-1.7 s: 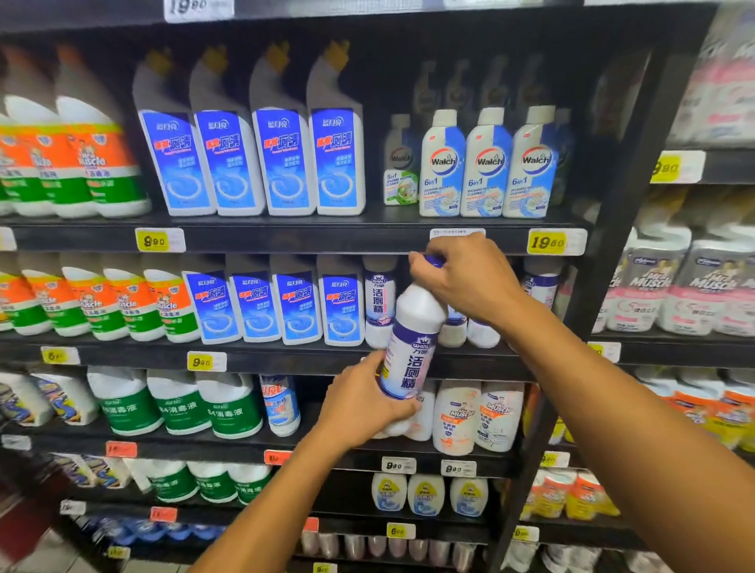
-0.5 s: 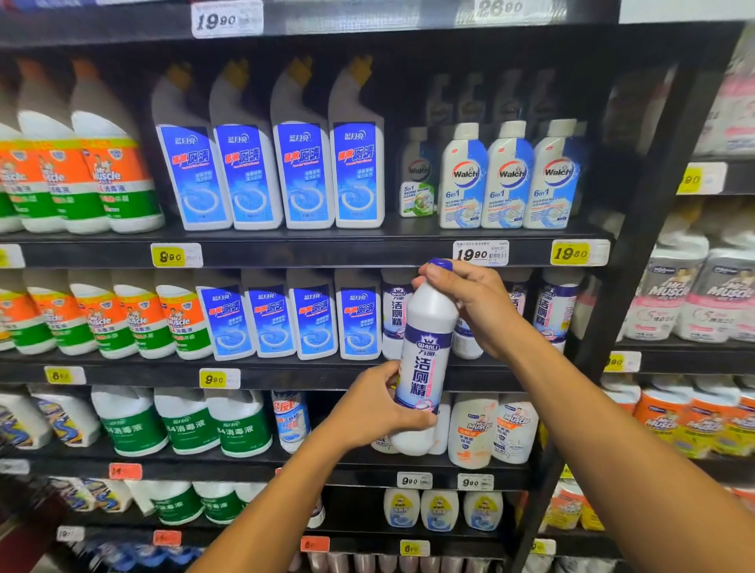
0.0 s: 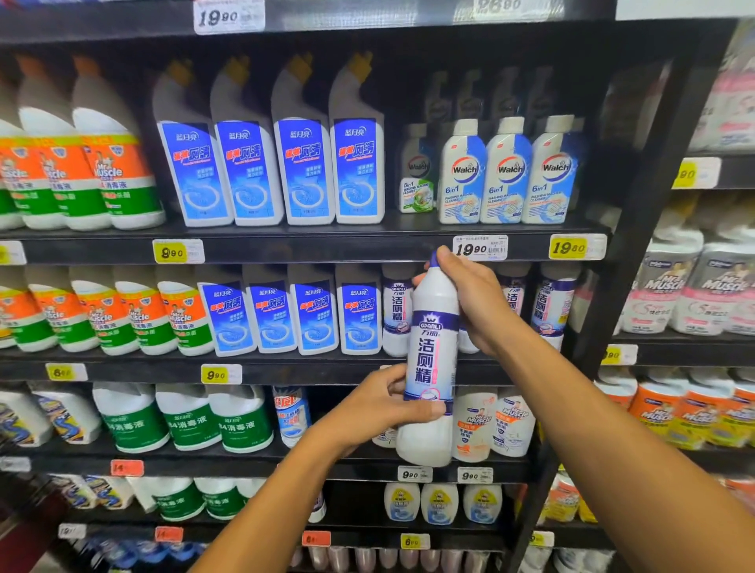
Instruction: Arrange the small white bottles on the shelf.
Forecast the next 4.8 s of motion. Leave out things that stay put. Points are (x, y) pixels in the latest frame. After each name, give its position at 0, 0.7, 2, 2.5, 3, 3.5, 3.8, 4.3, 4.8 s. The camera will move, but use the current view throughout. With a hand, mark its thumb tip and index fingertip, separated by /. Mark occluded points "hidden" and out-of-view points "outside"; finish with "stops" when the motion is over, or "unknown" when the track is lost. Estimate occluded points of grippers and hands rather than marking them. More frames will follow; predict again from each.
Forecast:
small white bottle with blue cap: (431, 360) (409, 357) (395, 331) (415, 303) (421, 305) (432, 372) (432, 385) (409, 407) (403, 420)
left hand: (441, 409)/(439, 378) (401, 327)/(412, 346) (399, 345)/(397, 314) (352, 316)/(353, 269) (386, 359)/(371, 305) (434, 414)/(438, 392) (430, 421)/(442, 412) (400, 434)/(416, 428) (403, 453)/(408, 437)
right hand: (436, 249)/(418, 274) (440, 339)/(419, 332) (370, 362)/(369, 305) (436, 315)/(431, 288) (481, 278)/(451, 271) (444, 311)/(447, 301) (423, 324)/(440, 316) (411, 339)/(412, 346) (398, 378)/(413, 370)

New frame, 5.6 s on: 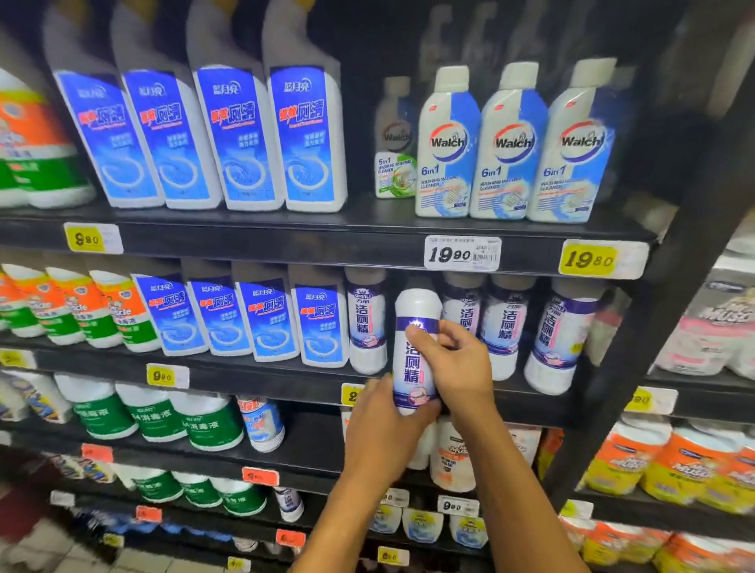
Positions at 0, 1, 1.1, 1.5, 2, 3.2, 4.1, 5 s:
small white bottle with blue cap: (415, 354) (414, 322) (414, 321) (409, 319) (410, 325) (401, 312) stops
small white bottle with blue cap: (461, 313) (461, 313) (461, 313) (461, 313) (456, 324) (455, 344) (428, 398) (303, 447)
left hand: (439, 400)/(419, 377) (426, 357)/(388, 310) (427, 358)/(388, 310) (424, 346)/(384, 303) (420, 365)/(388, 324) (465, 396)/(439, 357) (442, 477)/(419, 428) (296, 552)/(289, 469)
right hand: (409, 332)/(419, 329) (410, 306)/(436, 291) (410, 307)/(437, 292) (406, 303)/(428, 296) (455, 312)/(488, 300) (471, 303)/(490, 293) (439, 310)/(437, 319) (271, 326)/(317, 357)

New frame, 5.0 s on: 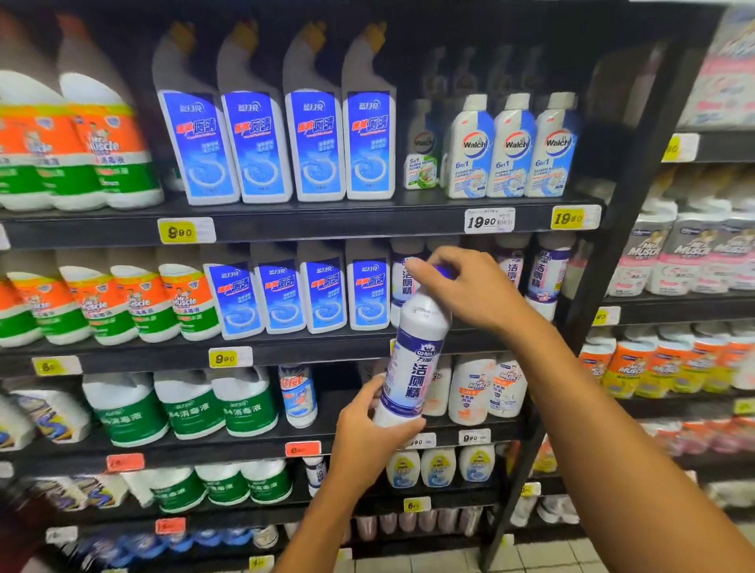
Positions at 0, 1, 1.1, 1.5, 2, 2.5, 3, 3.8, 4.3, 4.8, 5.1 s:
small white bottle with blue cap: (414, 358) (449, 325) (457, 325) (480, 318) (491, 325) (494, 314) (497, 304) (486, 303) (472, 320) (433, 299) (423, 288)
left hand: (425, 426)/(400, 379) (462, 396)/(444, 355) (468, 395)/(453, 357) (489, 337)/(487, 357) (503, 323)/(497, 355) (514, 366)/(494, 340) (516, 372)/(504, 339) (515, 377)/(476, 360) (489, 393)/(476, 366) (424, 330)/(420, 285) (405, 302)/(406, 256)
right hand: (409, 263)/(429, 287) (457, 230)/(439, 230) (452, 234)/(436, 246) (466, 227)/(455, 251) (475, 243)/(459, 266) (492, 213)/(491, 233) (480, 200)/(493, 221) (502, 220)/(473, 233) (484, 226)/(459, 244) (466, 317)/(445, 269) (450, 318)/(433, 273)

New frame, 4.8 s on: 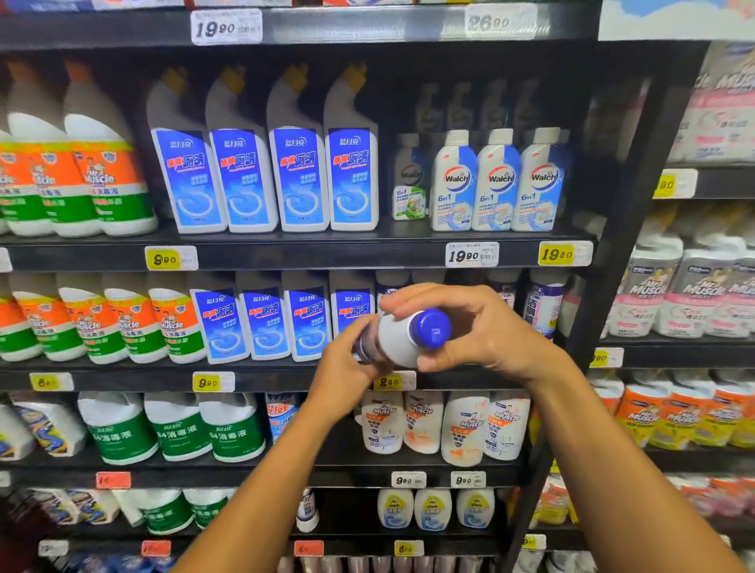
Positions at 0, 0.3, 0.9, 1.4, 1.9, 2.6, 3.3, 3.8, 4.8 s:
small white bottle with blue cap: (395, 338) (384, 327) (402, 349) (388, 364) (386, 411) (446, 393) (483, 343) (479, 321) (468, 311)
left hand: (395, 368)/(390, 321) (376, 337)/(376, 291) (376, 393)/(418, 382) (367, 397)/(403, 396) (370, 501)/(402, 444) (460, 449)/(463, 414) (505, 371)/(483, 350) (492, 338)/(467, 301) (475, 337)/(445, 294)
right hand: (416, 363)/(394, 311) (396, 364)/(376, 316) (392, 259)/(392, 282) (385, 289)/(381, 311) (386, 316)/(381, 332) (438, 301)/(437, 312) (465, 318)/(476, 313) (463, 295)/(486, 290) (456, 290)/(485, 291)

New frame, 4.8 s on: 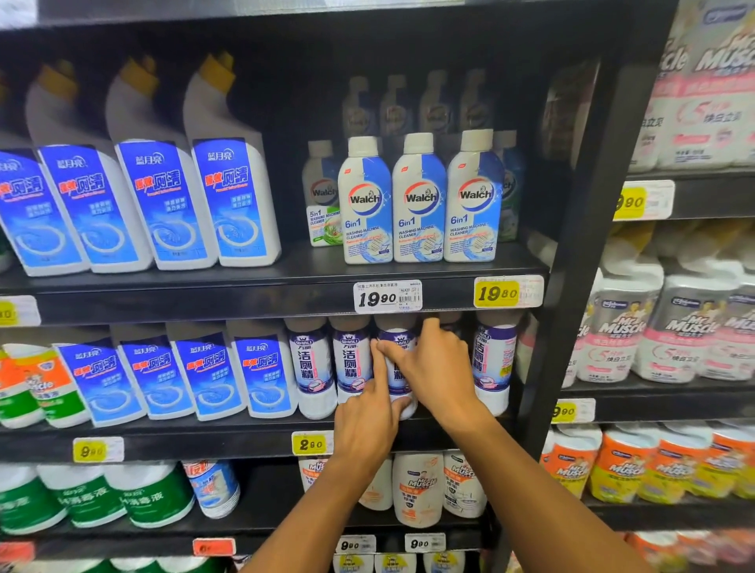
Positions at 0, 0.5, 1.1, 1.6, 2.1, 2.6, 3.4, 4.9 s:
small white bottle with blue cap: (446, 331) (446, 331) (439, 360) (445, 370) (441, 413) (417, 454) (338, 530) (399, 502)
left hand: (410, 391)/(369, 339) (403, 391)/(372, 342) (401, 399)/(383, 359) (429, 415)/(416, 381) (466, 464)/(448, 425) (439, 525)/(424, 474) outside outside/(391, 533)
right hand: (379, 337)/(419, 334) (385, 340)/(418, 337) (425, 318)/(450, 350) (434, 335)/(463, 337) (433, 384)/(465, 372) (424, 357)/(411, 372) (312, 422)/(342, 440) (388, 369)/(393, 384)

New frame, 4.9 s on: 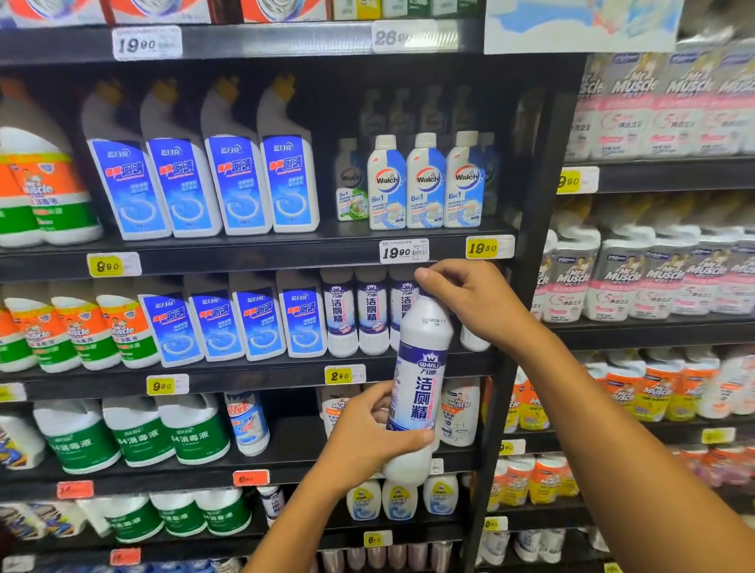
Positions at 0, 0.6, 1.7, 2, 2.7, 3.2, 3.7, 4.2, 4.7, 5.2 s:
small white bottle with blue cap: (418, 384) (427, 384) (415, 337) (413, 349) (413, 339) (417, 373) (428, 369) (424, 387) (401, 381) (392, 362)
left hand: (433, 438)/(416, 390) (439, 442)/(430, 395) (410, 387)/(423, 383) (405, 385)/(421, 387) (422, 411)/(424, 379) (416, 405)/(471, 421) (418, 370)/(475, 409) (448, 444)/(441, 414) (422, 446)/(427, 407) (402, 398)/(393, 352)
right hand: (418, 272)/(418, 289) (433, 272)/(406, 276) (423, 268)/(413, 289) (418, 274)/(410, 301) (411, 271)/(416, 269) (417, 281)/(408, 299) (428, 296)/(406, 328) (412, 310)/(416, 295) (398, 353)/(399, 308) (386, 397)/(397, 315)

